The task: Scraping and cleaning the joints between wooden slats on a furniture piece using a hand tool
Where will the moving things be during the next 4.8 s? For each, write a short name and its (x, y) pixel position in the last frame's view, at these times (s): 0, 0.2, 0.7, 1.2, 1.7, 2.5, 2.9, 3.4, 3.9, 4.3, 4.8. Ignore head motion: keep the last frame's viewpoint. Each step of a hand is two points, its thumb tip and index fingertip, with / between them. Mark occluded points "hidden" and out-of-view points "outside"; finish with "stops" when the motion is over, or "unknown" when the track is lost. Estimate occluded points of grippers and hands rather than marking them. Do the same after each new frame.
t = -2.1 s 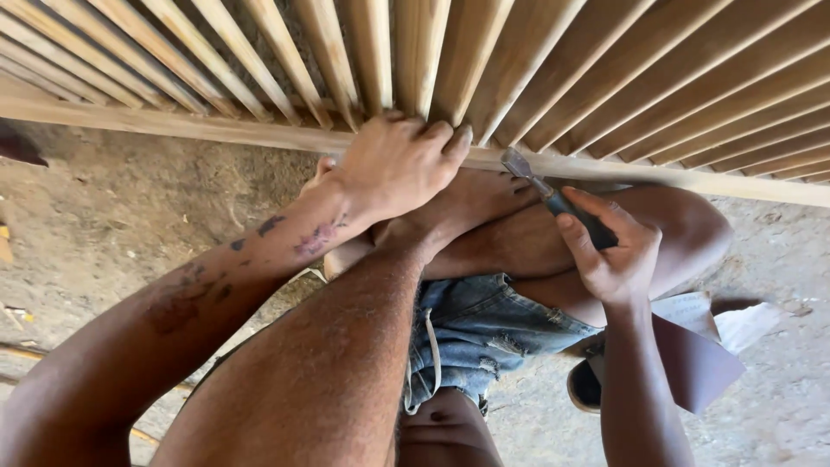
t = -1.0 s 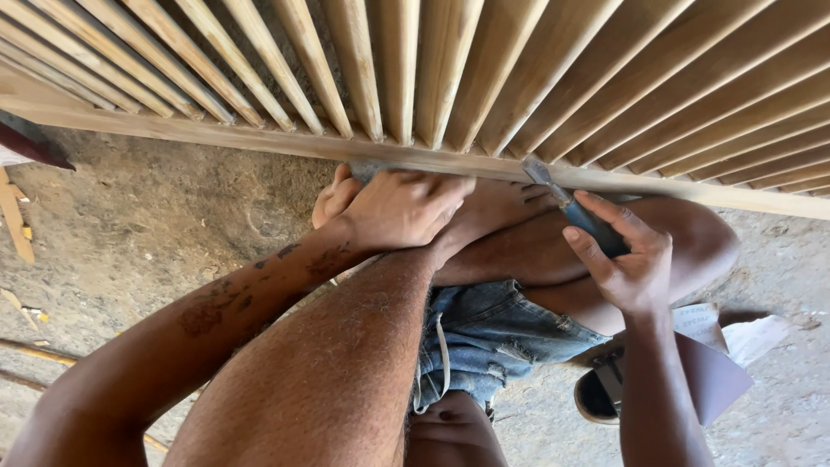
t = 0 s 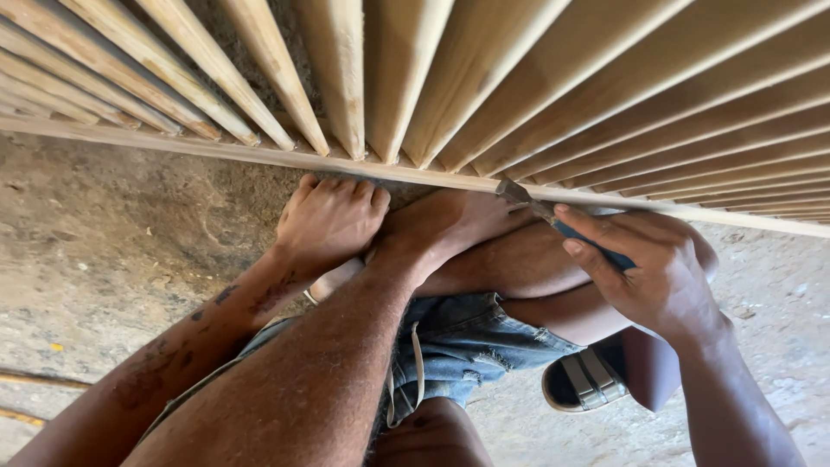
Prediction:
blue-handled chisel: (560, 223) (557, 221) (550, 218) (547, 213) (551, 221) (537, 212) (539, 220) (588, 237) (602, 256) (598, 254) (555, 247)
left hand: (372, 205)/(358, 202) (369, 204)/(358, 200) (365, 204)/(357, 202) (367, 196)/(345, 197) (360, 196)/(343, 199) (351, 209)/(344, 202) (349, 206)/(343, 199) (475, 193)/(471, 169) (461, 197)/(458, 194) (456, 225)/(484, 180) (465, 293)/(453, 292)
right hand: (569, 243)/(563, 215) (572, 241)/(563, 215) (554, 238)/(544, 211) (559, 235)/(551, 200) (561, 241)/(554, 203) (545, 231)/(537, 202) (547, 236)/(541, 210) (584, 260)/(593, 219) (597, 281)/(611, 239) (590, 274)/(608, 234) (548, 268)/(557, 228)

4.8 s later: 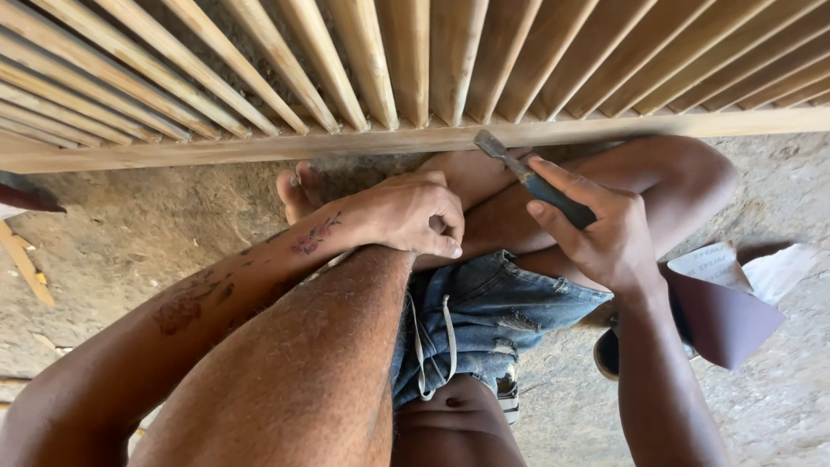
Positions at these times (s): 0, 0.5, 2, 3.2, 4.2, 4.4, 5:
blue-handled chisel: (534, 183) (548, 155) (542, 152) (540, 146) (527, 150) (520, 150) (529, 148)
left hand: (458, 248)/(449, 251) (430, 226)/(416, 253) (415, 198)/(404, 246) (413, 197)/(407, 242) (423, 208)/(409, 250) (424, 206)/(406, 247) (424, 199)/(410, 245)
right hand: (532, 205)/(533, 163) (553, 169)/(552, 140) (550, 164)/(542, 139) (543, 164)/(537, 142) (531, 172)/(523, 143) (520, 172)/(516, 144) (535, 171)/(528, 137)

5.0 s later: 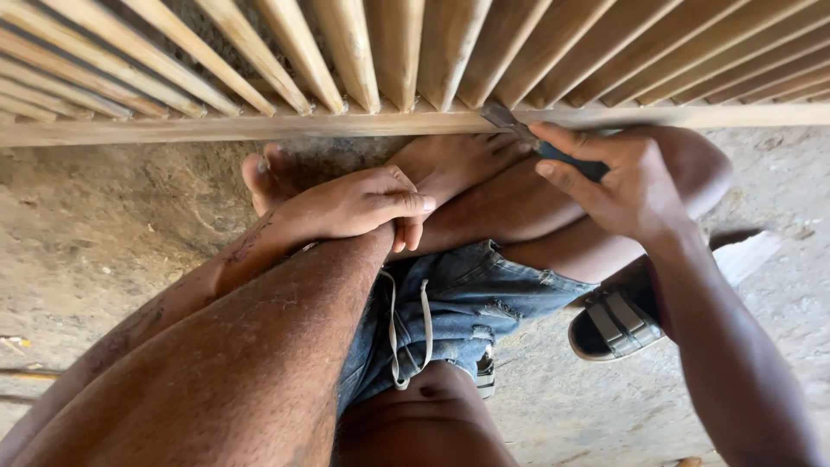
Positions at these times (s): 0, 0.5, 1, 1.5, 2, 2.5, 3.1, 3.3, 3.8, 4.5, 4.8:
blue-handled chisel: (543, 145) (633, 165) (586, 168) (593, 176) (618, 188) (637, 172) (588, 145) (564, 134) (559, 137) stops
left hand: (430, 204)/(413, 251) (467, 153)/(483, 87) (472, 148)/(482, 97) (501, 134)/(485, 67) (497, 157)/(498, 108) (524, 138)/(492, 75) (463, 260)/(464, 249) (455, 262)/(452, 261) (453, 260)/(445, 260) (450, 255)/(444, 255) (450, 241)/(449, 237)
right hand: (549, 172)/(543, 132) (624, 196)/(643, 140) (578, 191)/(590, 143) (583, 209)/(602, 155) (608, 222)/(631, 172) (627, 201)/(653, 147) (583, 173)/(597, 124) (574, 157)/(569, 116) (561, 162)/(560, 121) (557, 165)/(557, 124) (552, 172)/(564, 119)

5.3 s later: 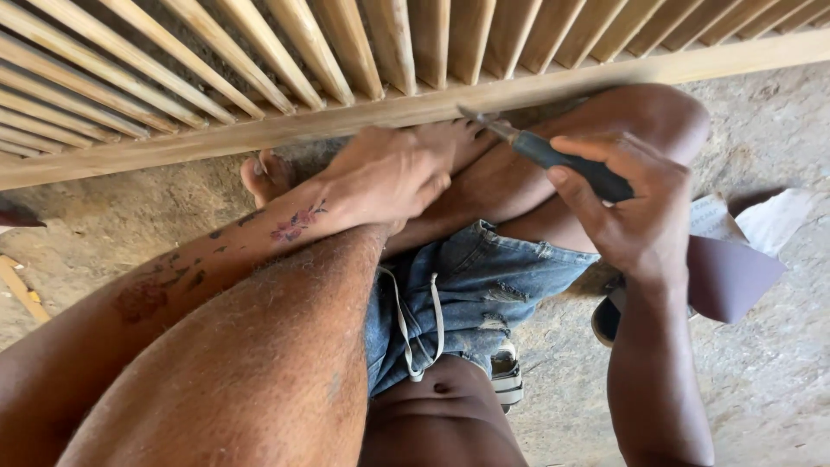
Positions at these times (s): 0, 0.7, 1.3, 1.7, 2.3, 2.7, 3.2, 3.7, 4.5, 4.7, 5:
blue-handled chisel: (538, 149) (504, 46) (478, 42) (527, 74) (590, 171) (562, 117) (558, 107) (555, 110) (529, 117) (530, 111) (537, 118)
left hand: (436, 174)/(446, 128) (422, 208)/(415, 202) (421, 207)/(415, 203) (395, 170)/(399, 150) (436, 198)/(446, 181) (416, 242)/(409, 263) (393, 188)/(388, 247) (388, 183)/(383, 241) (387, 191)/(376, 248) stops
right hand: (554, 172)/(568, 139) (504, 32)/(547, 4) (457, 44)/(470, 7) (507, 92)/(513, 58) (603, 214)/(607, 149) (564, 143)/(562, 99) (564, 125)/(552, 101) (563, 127)/(553, 102) (527, 128)/(522, 101) (535, 130)/(525, 100) (538, 132)/(531, 101)

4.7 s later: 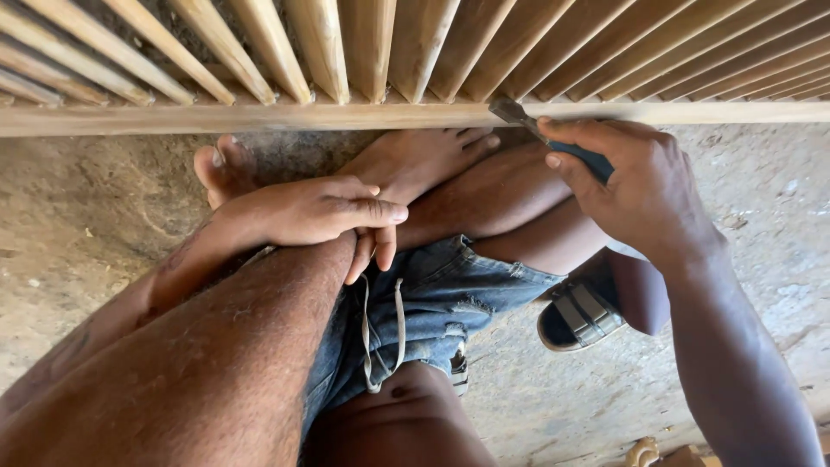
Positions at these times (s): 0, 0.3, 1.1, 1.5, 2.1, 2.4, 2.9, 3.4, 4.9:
blue-handled chisel: (551, 140) (556, 147) (544, 145) (538, 141) (536, 142) (536, 133) (548, 139) (557, 147) (532, 129)
left hand: (396, 212)/(375, 268) (392, 209)/(374, 267) (395, 208)/(375, 264) (389, 207)/(367, 262) (398, 203)/(376, 260) (398, 208)/(377, 261) (399, 207)/(381, 264) (397, 210)/(382, 266) (348, 196)/(363, 259)
right hand: (554, 161)/(547, 127) (555, 162)/(551, 128) (542, 160)/(543, 125) (541, 153)/(539, 123) (537, 154)/(537, 124) (537, 149)/(532, 114) (542, 158)/(545, 120) (561, 162)/(561, 133) (539, 152)/(532, 115)

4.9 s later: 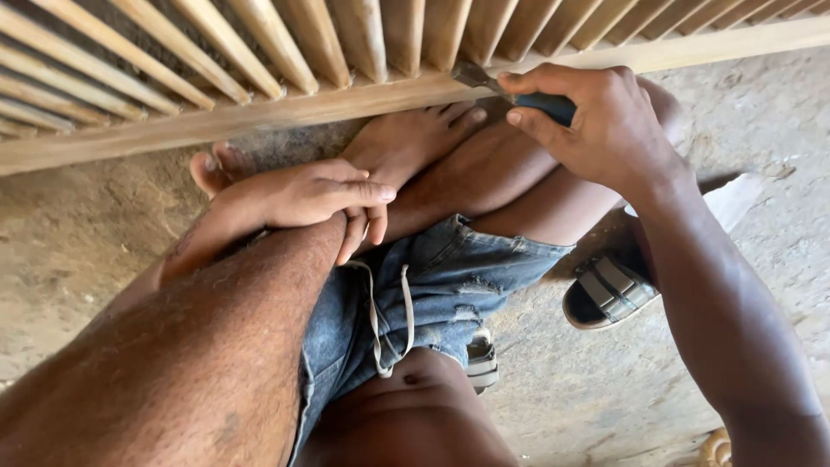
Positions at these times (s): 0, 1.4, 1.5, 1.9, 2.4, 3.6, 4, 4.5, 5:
blue-handled chisel: (515, 96) (603, 92) (604, 89) (643, 94) (646, 92) (659, 90) (582, 111) (570, 98) (574, 98)
left hand: (339, 180)/(361, 242) (460, 82)/(446, 85) (470, 89)/(460, 63) (488, 178)/(491, 165) (497, 110)/(468, 59) (510, 207)/(496, 191) (430, 229)/(411, 254) (394, 191)/(383, 243) (394, 185)/(379, 243)
right hand: (524, 118)/(514, 82) (590, 98)/(602, 63) (590, 98)/(603, 65) (628, 102)/(641, 63) (638, 99)/(655, 60) (651, 107)/(651, 68) (581, 130)/(580, 92) (574, 114)/(568, 90) (575, 116)/(568, 84)

